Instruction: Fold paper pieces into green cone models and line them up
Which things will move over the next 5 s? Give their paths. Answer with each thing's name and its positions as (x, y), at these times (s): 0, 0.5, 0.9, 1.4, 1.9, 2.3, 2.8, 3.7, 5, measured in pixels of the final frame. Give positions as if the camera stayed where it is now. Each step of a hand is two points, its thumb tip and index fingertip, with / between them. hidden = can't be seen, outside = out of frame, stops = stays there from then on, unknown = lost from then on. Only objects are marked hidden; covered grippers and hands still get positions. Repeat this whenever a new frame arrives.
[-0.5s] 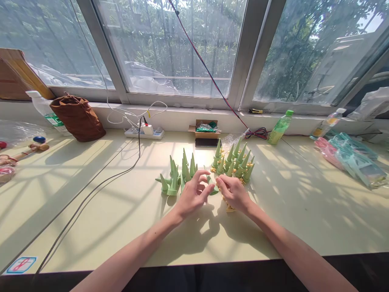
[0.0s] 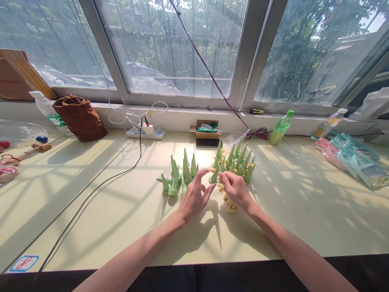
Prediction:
green paper cone: (215, 176) (215, 181) (216, 186) (216, 186) (212, 186) (212, 188) (211, 190) stops
left hand: (213, 185)/(211, 172) (213, 178)/(213, 177) (217, 184)/(214, 177) (215, 186)/(218, 177) (214, 180)/(213, 170) (214, 181)/(216, 175) (215, 182)/(216, 178) (216, 182)/(216, 176) (215, 192)/(215, 185)
right hand: (220, 174)/(227, 186) (220, 177)/(226, 188) (220, 177)/(228, 188) (219, 173)/(226, 187) (216, 177)/(219, 188) (214, 181)/(219, 190) (213, 183)/(220, 192) (226, 173)/(219, 190) (225, 187)/(225, 185)

